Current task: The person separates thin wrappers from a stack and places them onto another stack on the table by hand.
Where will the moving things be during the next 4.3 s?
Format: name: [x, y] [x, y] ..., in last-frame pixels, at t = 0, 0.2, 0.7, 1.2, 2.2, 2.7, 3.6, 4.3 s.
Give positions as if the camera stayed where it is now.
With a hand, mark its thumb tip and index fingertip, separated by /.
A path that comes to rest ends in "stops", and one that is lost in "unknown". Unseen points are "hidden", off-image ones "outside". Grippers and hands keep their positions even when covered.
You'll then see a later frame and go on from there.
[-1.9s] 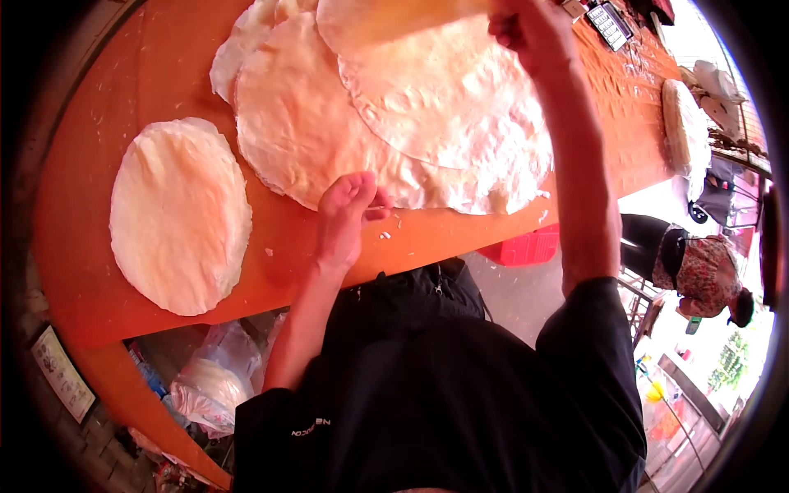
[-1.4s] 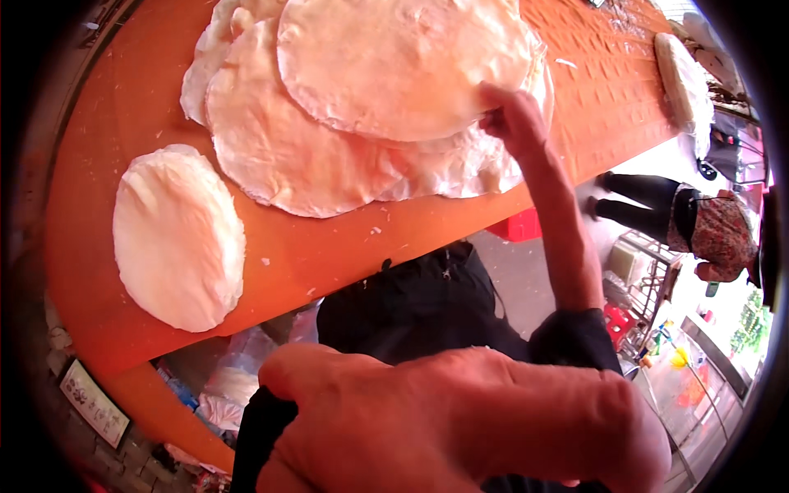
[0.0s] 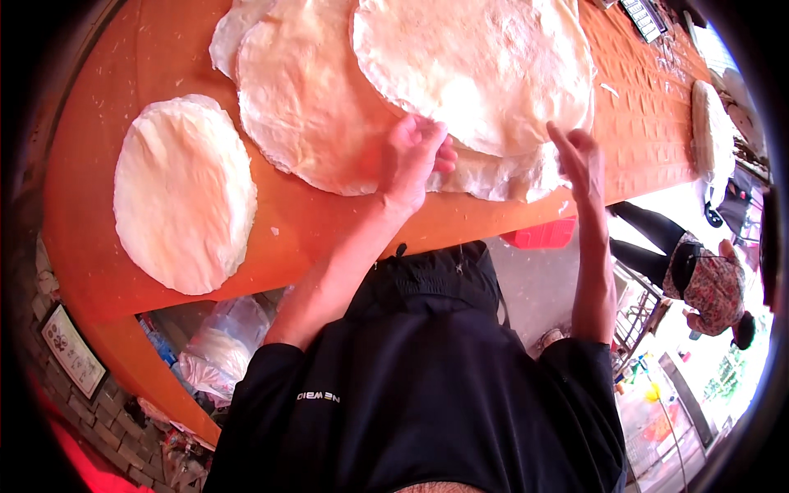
bunch of thin round wrappers: [469, 68] [469, 50] [452, 33] [460, 52] [415, 99] [418, 103] [407, 124] [420, 111]
left hand: [442, 123]/[440, 130] [444, 103]/[450, 102] [384, 117]/[388, 113] [390, 126]/[396, 121] [356, 142]/[376, 118] [378, 165]/[384, 138] [358, 172]/[361, 156] [354, 160]/[370, 142]
right hand: [550, 127]/[562, 150] [468, 139]/[495, 96] [482, 115]/[485, 103] [452, 144]/[459, 118] [414, 192]/[425, 165] [435, 162]/[433, 159] [503, 142]/[487, 132] [452, 200]/[450, 160]

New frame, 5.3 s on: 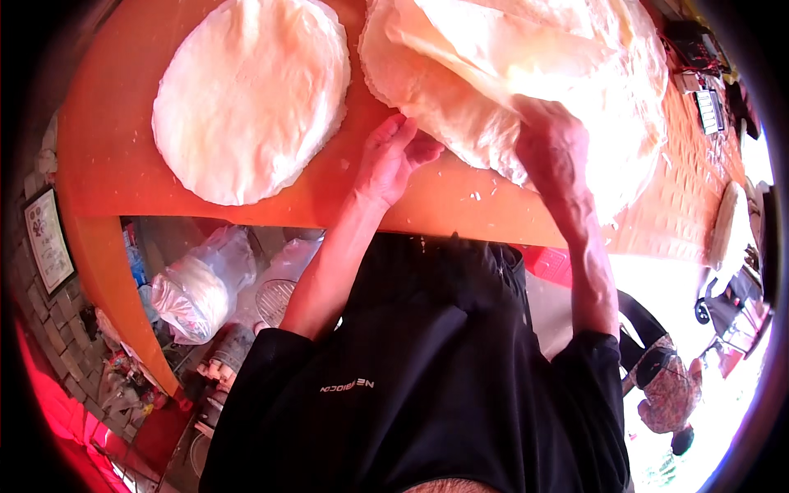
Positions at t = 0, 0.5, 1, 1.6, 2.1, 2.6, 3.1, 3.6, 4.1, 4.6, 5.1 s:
bunch of thin round wrappers: [493, 62] [485, 57] [478, 49] [478, 55] [460, 107] [479, 101] [474, 77] [607, 84] [563, 81] [563, 83] [616, 64]
left hand: [412, 123]/[421, 117] [421, 101]/[438, 92] [430, 97]/[437, 88] [427, 110]/[431, 100] [443, 158]/[452, 144] [430, 164]/[438, 155] [438, 176]/[447, 170] [456, 140]/[459, 132] [497, 155]/[497, 158] [524, 141]/[532, 135] [518, 131]/[506, 120]
right hand: [526, 124]/[515, 111] [488, 116]/[484, 111] [454, 134]/[477, 97] [446, 125]/[456, 110] [651, 87]/[651, 97] [696, 98]/[692, 81] [454, 174]/[463, 162] [658, 75]/[658, 75] [568, 148]/[565, 144] [582, 144]/[585, 135] [627, 108]/[634, 114]

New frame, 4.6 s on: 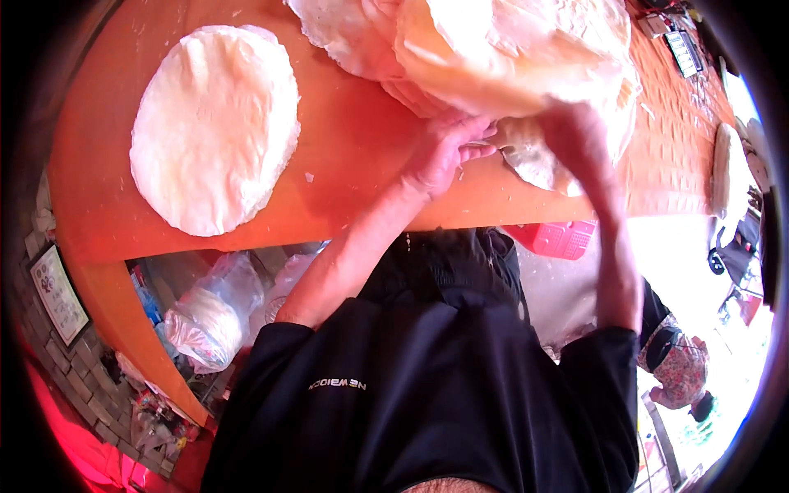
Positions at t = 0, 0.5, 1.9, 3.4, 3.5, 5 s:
bunch of thin round wrappers: [512, 52] [562, 17] [558, 68] [438, 109] [434, 106] [187, 135]
left hand: [477, 120]/[488, 112] [472, 111]/[462, 103] [488, 105]/[507, 107] [326, 120]/[325, 107] [329, 125]/[326, 110] [149, 194]/[124, 192]
right hand: [545, 110]/[547, 101] [583, 61]/[594, 66] [599, 128]/[590, 107] [540, 70]/[530, 69] [538, 73]/[528, 71] [280, 92]/[272, 42]

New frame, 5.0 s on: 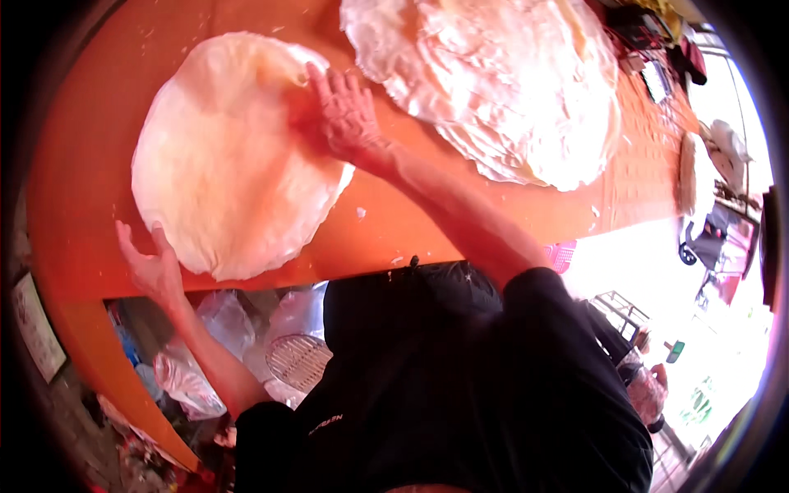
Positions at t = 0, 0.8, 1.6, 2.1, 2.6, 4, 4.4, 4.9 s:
bunch of thin round wrappers: [499, 55] [491, 47] [556, 87] [537, 106] [533, 90] [558, 93] [576, 115] [543, 122]
left hand: [157, 225]/[126, 221] [267, 178]/[245, 155] [483, 139]/[509, 137] [495, 129]/[478, 107] [491, 137]/[485, 123] [481, 122]/[450, 105] [532, 79]/[537, 93] [486, 93]/[472, 83]
right hand: [318, 121]/[318, 67] [577, 69]/[578, 79] [667, 58]/[652, 41] [543, 144]/[550, 111] [710, 284]/[725, 273] [599, 99]/[592, 104] [619, 94]/[602, 84] [696, 140]/[691, 126]

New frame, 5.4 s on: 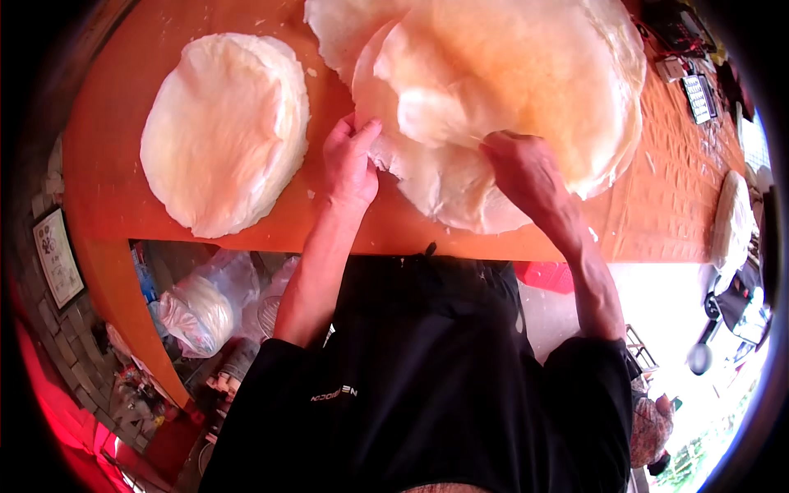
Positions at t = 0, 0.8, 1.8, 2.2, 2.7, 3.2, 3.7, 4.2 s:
bunch of thin round wrappers: [493, 92] [486, 103] [480, 92] [488, 98] [516, 109] [472, 121] [462, 108] [439, 128]
left hand: [373, 121]/[372, 110] [389, 135]/[405, 129] [417, 136]/[414, 139] [425, 135]/[431, 129] [440, 143]/[448, 136] [383, 151]/[389, 146] [377, 172]/[391, 163] [363, 173]/[384, 162]
right hand: [498, 146]/[496, 147] [591, 117]/[580, 101] [490, 151]/[487, 143] [462, 168]/[473, 141] [696, 104]/[692, 94] [672, 86]/[671, 80] [462, 187]/[461, 185] [399, 220]/[411, 203]

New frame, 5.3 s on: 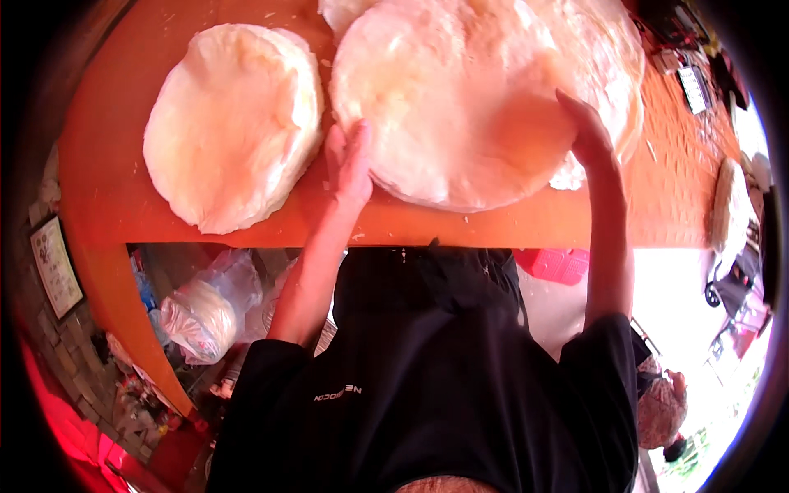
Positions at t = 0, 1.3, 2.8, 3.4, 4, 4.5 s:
bunch of thin round wrappers: [454, 101] [233, 142] [235, 124] stops
bunch of thin round wrappers: hidden [511, 56] [545, 54] [580, 32] [547, 79] [528, 101]
left hand: [364, 124]/[361, 114] [180, 189]/[182, 184] [194, 152]/[178, 130] [479, 121]/[485, 121] [505, 123]/[493, 110] [450, 124]/[456, 121]
right hand: [556, 98]/[547, 97] [277, 72]/[294, 43] [544, 158]/[548, 134] [588, 120]/[580, 118] [520, 151]/[521, 136] [675, 95]/[669, 81]

